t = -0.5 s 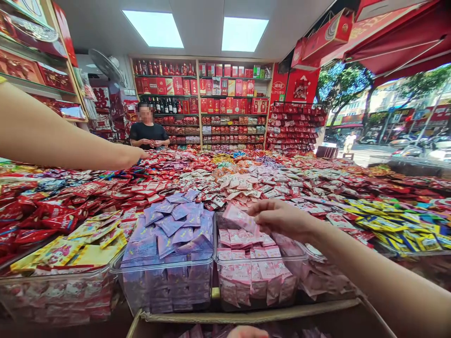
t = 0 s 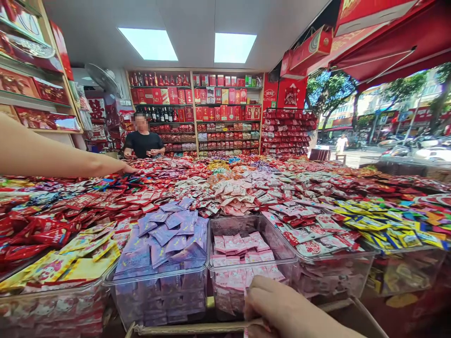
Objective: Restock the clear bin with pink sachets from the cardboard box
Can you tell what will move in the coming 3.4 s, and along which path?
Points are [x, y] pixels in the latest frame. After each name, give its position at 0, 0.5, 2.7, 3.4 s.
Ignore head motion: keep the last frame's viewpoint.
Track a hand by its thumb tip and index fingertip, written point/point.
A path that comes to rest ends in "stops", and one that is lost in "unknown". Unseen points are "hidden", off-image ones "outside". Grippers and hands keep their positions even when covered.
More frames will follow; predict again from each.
pink sachet: hidden hidden outside [261, 335]
left hand: [83, 170]/[140, 155] [75, 141]/[122, 136] outside [263, 333]/[244, 300]
right hand: outside/[247, 335] [262, 276]/[261, 280] outside outside/[274, 319]

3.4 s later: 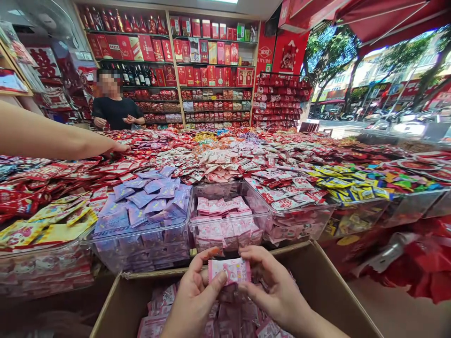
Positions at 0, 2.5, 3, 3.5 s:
right hand: [244, 287]/[241, 260] [220, 224]/[217, 224] unknown

